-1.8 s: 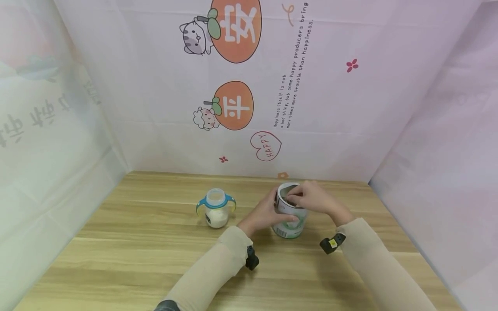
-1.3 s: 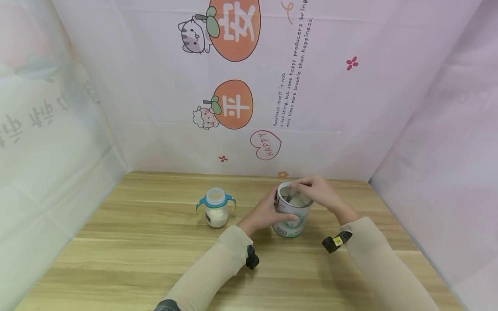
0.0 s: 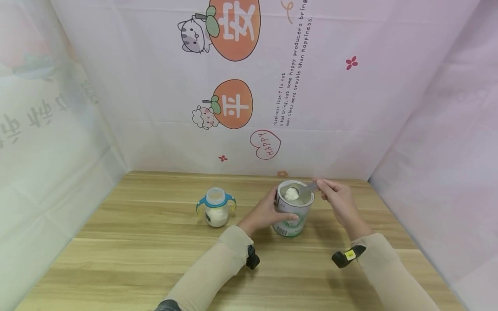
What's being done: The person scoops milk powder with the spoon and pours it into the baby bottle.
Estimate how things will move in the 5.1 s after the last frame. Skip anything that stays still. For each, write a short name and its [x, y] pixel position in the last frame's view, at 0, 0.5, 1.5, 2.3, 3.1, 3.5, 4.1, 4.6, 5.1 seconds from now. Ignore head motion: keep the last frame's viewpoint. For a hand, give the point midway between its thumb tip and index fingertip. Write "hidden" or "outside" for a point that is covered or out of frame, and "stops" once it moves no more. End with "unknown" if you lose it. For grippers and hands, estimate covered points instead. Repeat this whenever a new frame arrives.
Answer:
metal measuring spoon: [303, 190] [303, 190] [302, 187] [292, 181] [263, 176] [249, 177] [237, 178] [230, 183] [227, 186]
left hand: [297, 200] [297, 200] [296, 198] [283, 190] [248, 179] [233, 182] [225, 194] stops
right hand: [321, 180] [320, 181] [320, 178] [309, 172] [280, 165] [267, 167] [256, 169] [248, 174] [243, 176]

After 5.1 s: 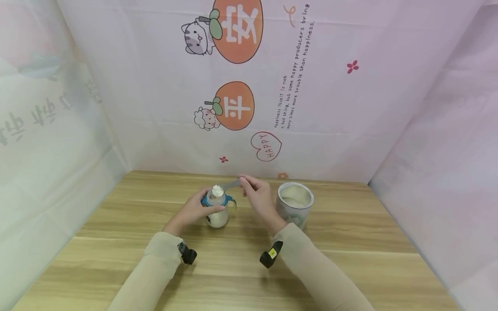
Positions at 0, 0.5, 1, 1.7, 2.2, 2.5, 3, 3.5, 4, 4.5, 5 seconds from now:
metal measuring spoon: [227, 187] [225, 188] [223, 190] [220, 191] [218, 191] [220, 191] [225, 189] [231, 184] [236, 182] [245, 179] [261, 174]
right hand: [244, 177] [239, 180] [232, 186] [228, 193] [225, 198] [229, 193] [238, 182] [250, 175] [254, 171] [263, 168] [279, 163]

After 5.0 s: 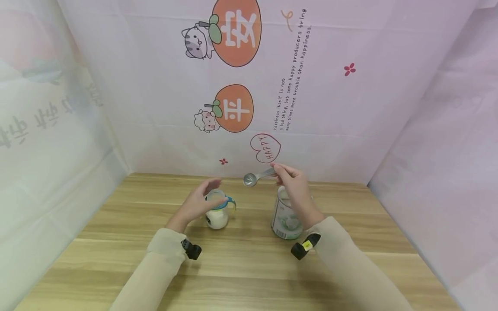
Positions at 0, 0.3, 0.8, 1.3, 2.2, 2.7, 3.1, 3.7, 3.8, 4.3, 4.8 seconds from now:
metal measuring spoon: [260, 175] [272, 173] [291, 174] [303, 179] [304, 192] [300, 195] [296, 198] [293, 200] stops
left hand: [229, 188] [234, 184] [256, 187] [278, 193] [296, 202] stops
right hand: [278, 164] [291, 162] [311, 164] [322, 170] [318, 181] [307, 187] [300, 192] [296, 199] [295, 201] [291, 203] [292, 193]

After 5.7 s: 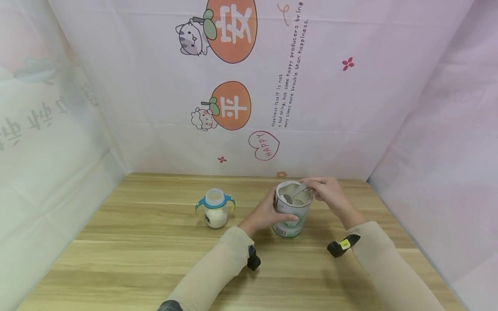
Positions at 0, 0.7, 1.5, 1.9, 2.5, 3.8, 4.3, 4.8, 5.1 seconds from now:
metal measuring spoon: [296, 194] [296, 192] [299, 187] [298, 184] [286, 182] [238, 180] [228, 183] [223, 185] [221, 187]
left hand: [297, 200] [296, 200] [295, 199] [289, 196] [274, 187] [223, 192] [221, 198] stops
right hand: [307, 182] [308, 181] [315, 176] [313, 174] [301, 171] [255, 168] [244, 172] [238, 175] [234, 178]

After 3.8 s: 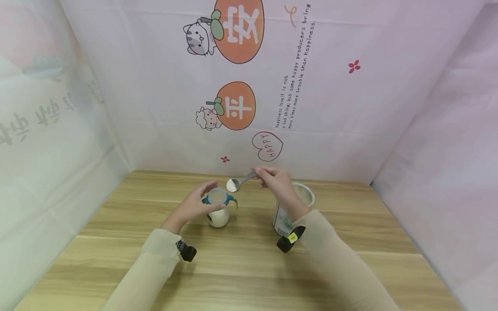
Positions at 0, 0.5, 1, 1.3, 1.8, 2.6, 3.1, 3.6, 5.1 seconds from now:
metal measuring spoon: [242, 180] [232, 183] [227, 185] [225, 187] [221, 190] [216, 191] [221, 189] [225, 185] [263, 175]
left hand: [226, 192] [224, 198] [223, 197] [223, 197] [224, 198] [223, 197] [223, 197] [224, 197] [238, 182]
right hand: [258, 169] [247, 172] [242, 175] [238, 178] [228, 187] [222, 195] [227, 189] [235, 178] [279, 165]

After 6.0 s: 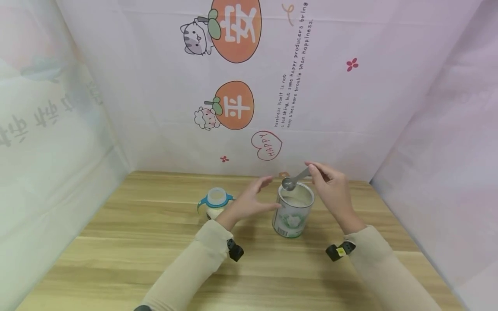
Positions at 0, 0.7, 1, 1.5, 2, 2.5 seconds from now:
metal measuring spoon: [297, 178] [300, 196] [297, 197] [298, 199] stops
left hand: [282, 191] [295, 197] stops
right hand: [314, 166] [310, 183] [303, 188] [303, 191] [307, 190] [309, 189]

